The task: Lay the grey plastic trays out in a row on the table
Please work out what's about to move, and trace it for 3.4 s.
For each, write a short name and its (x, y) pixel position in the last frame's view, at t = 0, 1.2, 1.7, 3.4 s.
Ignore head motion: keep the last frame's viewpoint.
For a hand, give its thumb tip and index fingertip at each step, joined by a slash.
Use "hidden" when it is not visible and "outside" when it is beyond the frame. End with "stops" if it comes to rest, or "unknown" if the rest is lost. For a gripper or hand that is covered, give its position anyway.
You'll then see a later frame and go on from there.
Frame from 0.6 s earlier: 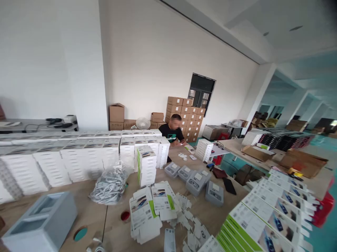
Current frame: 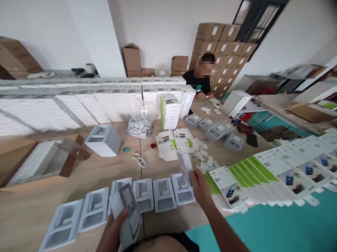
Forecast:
grey plastic tray: (185, 167) hidden hidden (193, 178)
grey plastic tray: (129, 212) (137, 213) (149, 203) (131, 202)
grey plastic tray: (123, 217) hidden hidden (127, 209)
left hand: (124, 213)/(121, 210) (143, 209)/(136, 192) (114, 206)/(102, 200) (127, 215)/(132, 202)
right hand: (192, 175)/(190, 176) (160, 214)/(157, 209) (151, 216)/(149, 208) (196, 189)/(199, 179)

